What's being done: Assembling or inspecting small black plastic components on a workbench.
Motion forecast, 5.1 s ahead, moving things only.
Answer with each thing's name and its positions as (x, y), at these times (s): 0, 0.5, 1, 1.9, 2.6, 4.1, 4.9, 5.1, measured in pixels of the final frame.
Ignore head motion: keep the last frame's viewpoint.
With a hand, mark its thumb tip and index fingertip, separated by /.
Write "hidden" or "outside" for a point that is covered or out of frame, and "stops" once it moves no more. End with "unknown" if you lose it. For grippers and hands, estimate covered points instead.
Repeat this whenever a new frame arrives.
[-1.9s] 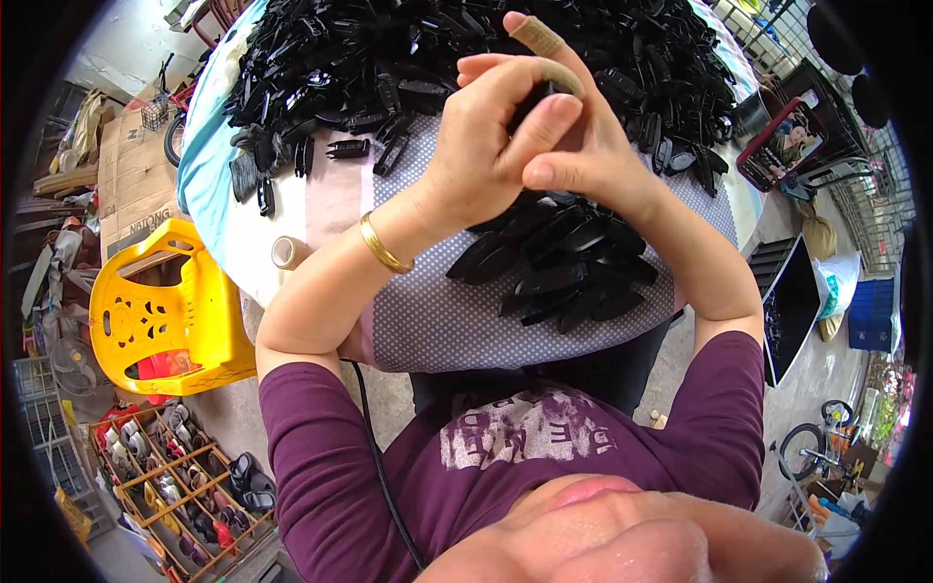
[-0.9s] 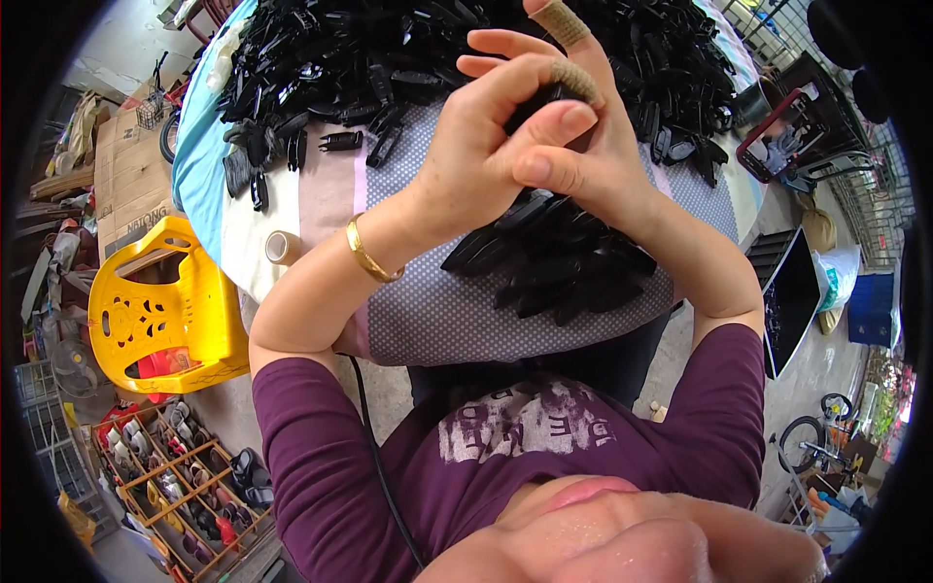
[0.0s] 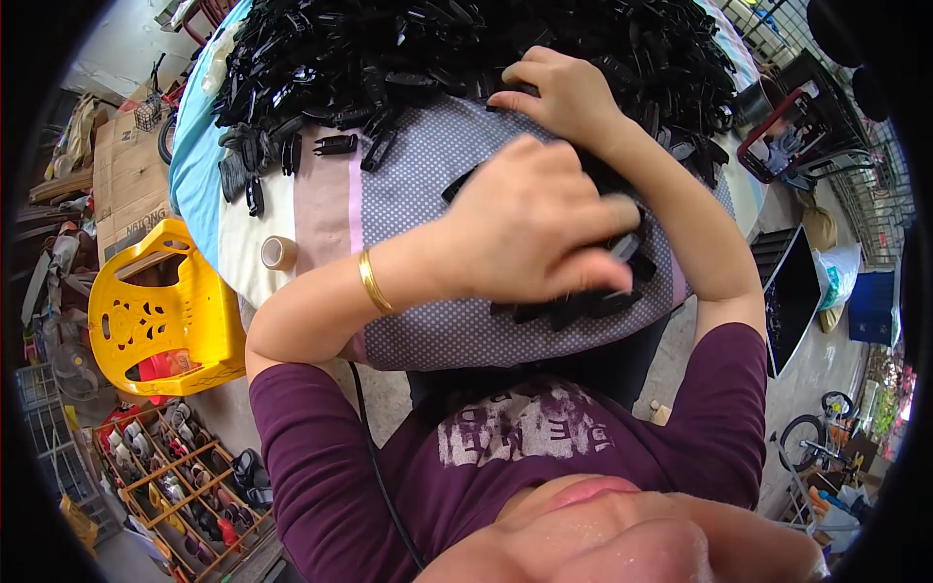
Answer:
black plastic hair clip: hidden (529, 93) (529, 50) (501, 60) (545, 171) hidden hidden hidden
black plastic hair clip: hidden hidden hidden hidden hidden (506, 98) (509, 60) (506, 62)
left hand: (608, 253)/(615, 210) (498, 95)/(490, 81) (507, 88)/(501, 60) (482, 51)/(493, 39) (568, 197)/(593, 144) (499, 105)/(498, 85) (487, 65)/(493, 38) (488, 66)/(492, 38)
right hand: (501, 96)/(511, 83) (536, 102)/(529, 85) (539, 46)/(521, 25) (503, 74)/(508, 57) outside (519, 111)/(508, 81) (528, 74)/(524, 45) (523, 83)/(522, 52)

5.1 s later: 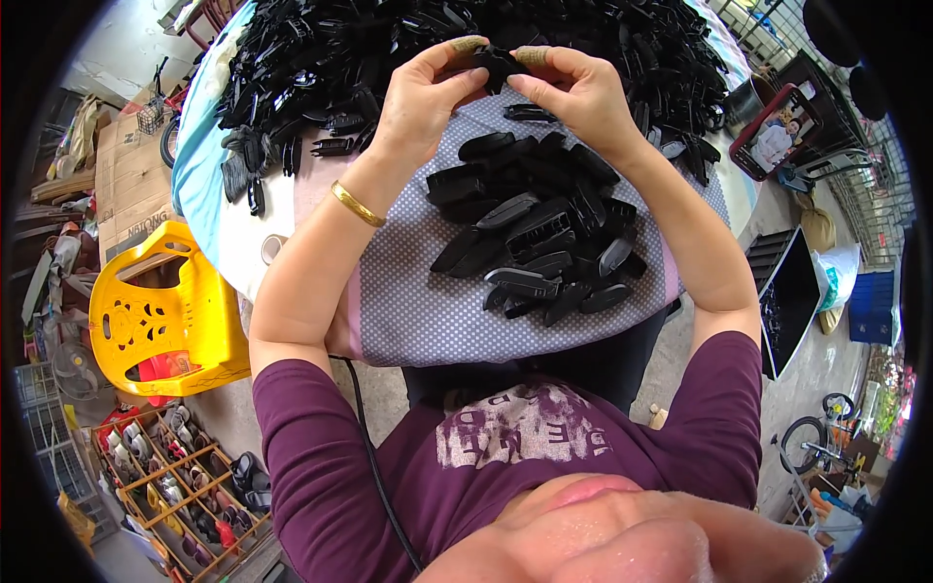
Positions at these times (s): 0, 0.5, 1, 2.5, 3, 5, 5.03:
black plastic hair clip: (497, 66) (508, 84) hidden hidden hidden hidden hidden
black plastic hair clip half: (529, 112) (530, 111) (531, 109) (510, 70) (503, 94) hidden hidden
left hand: (480, 70)/(484, 43) (492, 70)/(502, 49) (528, 161)/(543, 124) (487, 70)/(492, 45) (493, 85)/(505, 66) (501, 98)/(490, 74) (503, 93)/(488, 69)
right hand: (514, 85)/(513, 56) (496, 112)/(504, 87) (540, 123)/(536, 98) (506, 92)/(511, 62) (505, 124)/(501, 95) (529, 69)/(531, 45) (528, 71)/(529, 46)

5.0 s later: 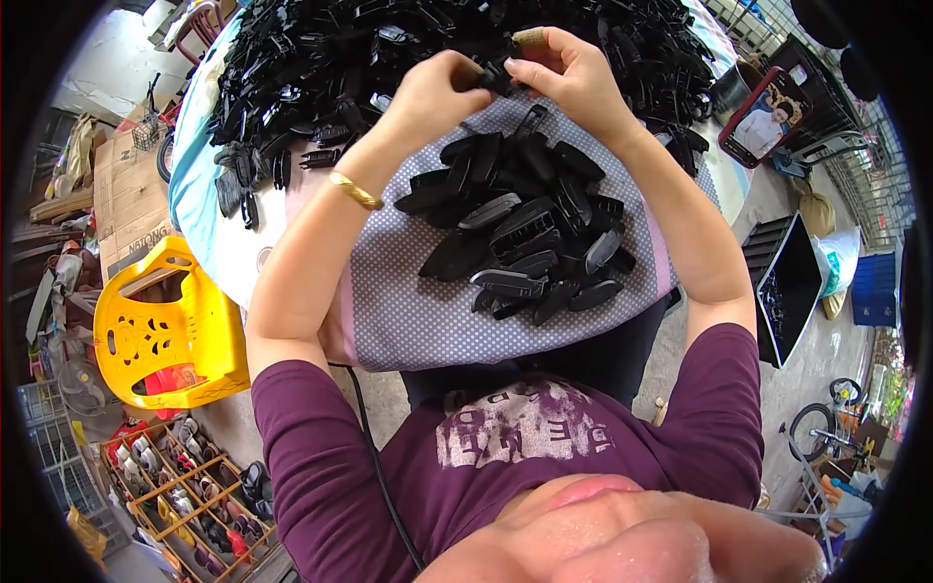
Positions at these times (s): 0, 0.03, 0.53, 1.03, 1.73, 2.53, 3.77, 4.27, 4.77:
black plastic hair clip: (496, 76) (493, 73) (483, 67) (487, 77) (496, 71) (476, 101) hidden hidden hidden
black plastic hair clip half: (531, 121) (531, 121) (531, 121) (531, 121) (531, 121) (531, 121) (485, 62) (480, 70) (485, 75)
left hand: (482, 100)/(471, 76) (483, 95)/(469, 71) (472, 75)/(483, 59) (477, 75)/(475, 50) (466, 67)/(483, 41) (476, 91)/(455, 36) (454, 56)/(472, 46) (473, 76)/(477, 46) (472, 69)/(474, 45)
right hand: (507, 69)/(508, 44) (506, 71)/(507, 46) (489, 92)/(488, 56) (487, 96)/(489, 65) (485, 94)/(490, 58) (499, 101)/(473, 49) (501, 82)/(492, 52) (499, 81)/(495, 53) (481, 101)/(489, 71)

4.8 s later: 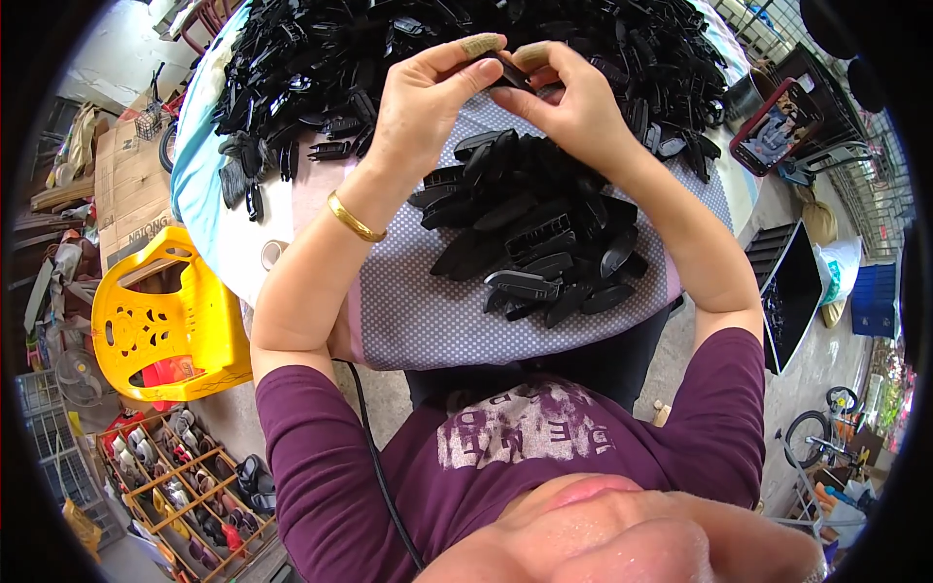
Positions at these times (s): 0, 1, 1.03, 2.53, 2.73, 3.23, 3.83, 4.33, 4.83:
black plastic hair clip: hidden (500, 103) (503, 105) (502, 79) (505, 82) (504, 72) (418, 236) stops
black plastic hair clip: hidden hidden hidden hidden hidden hidden hidden (508, 73) (498, 55)
left hand: (494, 65)/(497, 42) (480, 110)/(493, 81) (487, 116)/(502, 89) (490, 79)/(493, 53) (495, 80)/(494, 55) (485, 65)/(500, 46) (536, 122)/(548, 95) (506, 83)/(507, 68) (499, 76)/(501, 45)
right hand: (501, 99)/(509, 68) (518, 92)/(511, 72) (530, 86)/(515, 70) (523, 78)/(515, 61) (527, 85)/(520, 65) (494, 105)/(501, 80) outside (571, 30)/outside (532, 28)/(517, 35)

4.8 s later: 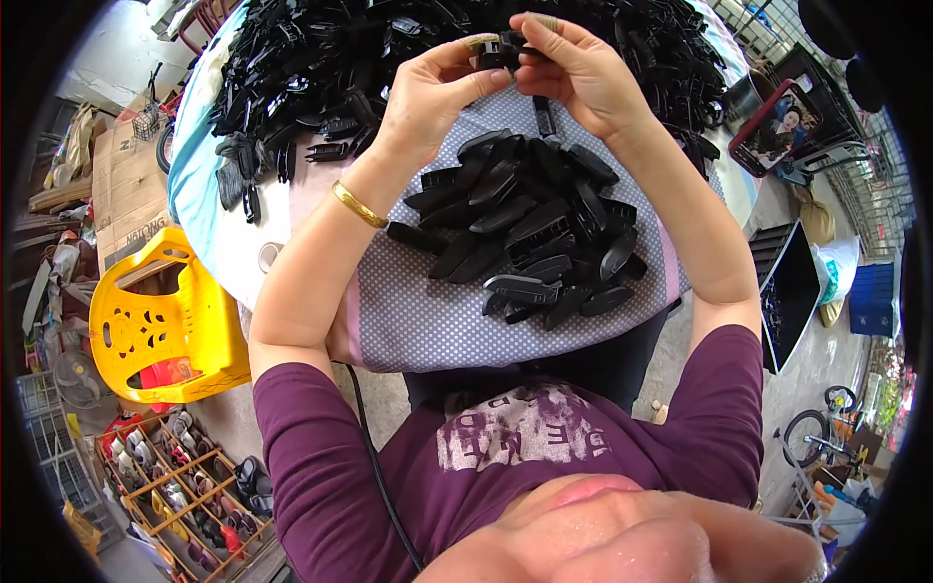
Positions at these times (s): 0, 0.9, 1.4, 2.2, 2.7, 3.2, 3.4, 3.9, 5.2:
black plastic hair clip: (496, 55) (480, 60) (491, 62) (545, 203) (545, 203) (545, 203) (545, 203) (545, 203) hidden
black plastic hair clip half: hidden hidden hidden (550, 73) (490, 101) (480, 78) (484, 75) (489, 67) hidden
black plastic hair clip half: hidden hidden hidden (581, 33) (523, 73) (513, 58) (508, 56) (502, 70) hidden
left hand: (496, 77)/(498, 45) (486, 61)/(488, 39) (463, 47)/(484, 32) (554, 87)/(549, 64) (497, 117)/(485, 83) (472, 76)/(480, 54) (474, 69)/(485, 52) (475, 71)/(484, 48) (542, 221)/(549, 177)
right hand: (529, 29)/(514, 35) (492, 57)/(499, 52) (479, 92)/(484, 86) (588, 15)/(583, 4) (526, 82)/(506, 57) (514, 76)/(506, 47) (503, 72)/(493, 43) (496, 81)/(494, 48) (221, 505)/(260, 507)

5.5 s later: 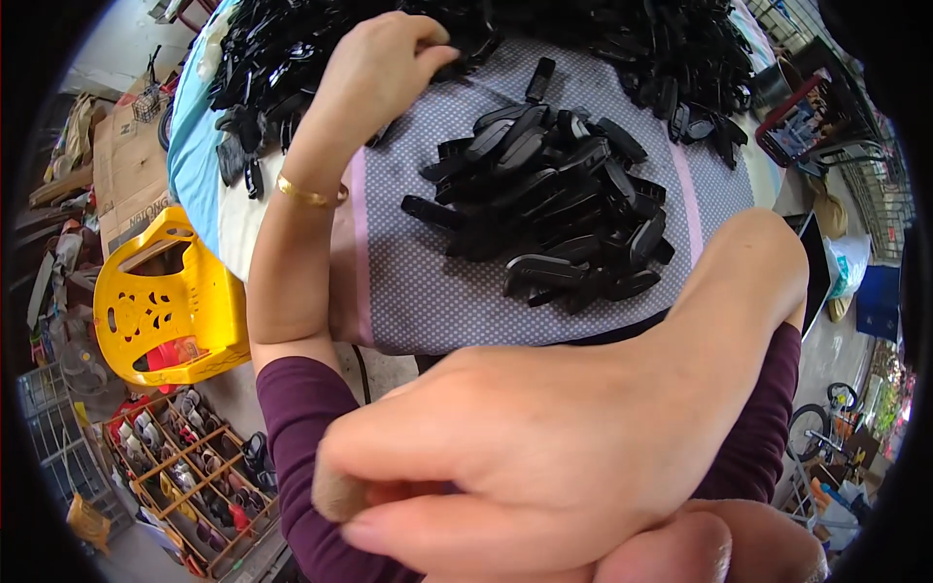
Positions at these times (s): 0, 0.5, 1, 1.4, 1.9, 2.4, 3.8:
black plastic hair clip half: (541, 79) (548, 80) (513, 25) (522, 32) (516, 32) (516, 50) (588, 159)
black plastic hair clip half: hidden hidden (484, 16) (487, 7) (505, 30) (509, 47) (585, 159)
left hand: (452, 56)/(444, 36) (434, 71)/(425, 50) (474, 25)/(468, 0) (488, 27)/outside (495, 20)/outside (499, 25)/outside (497, 55)/(497, 32)
right hand: (384, 536)/(398, 528) (559, 71)/(525, 61) (531, 34)/(504, 6) (534, 25)/(509, 13) (518, 41)/(514, 18) (504, 75)/(498, 57) (553, 61)/(536, 35)

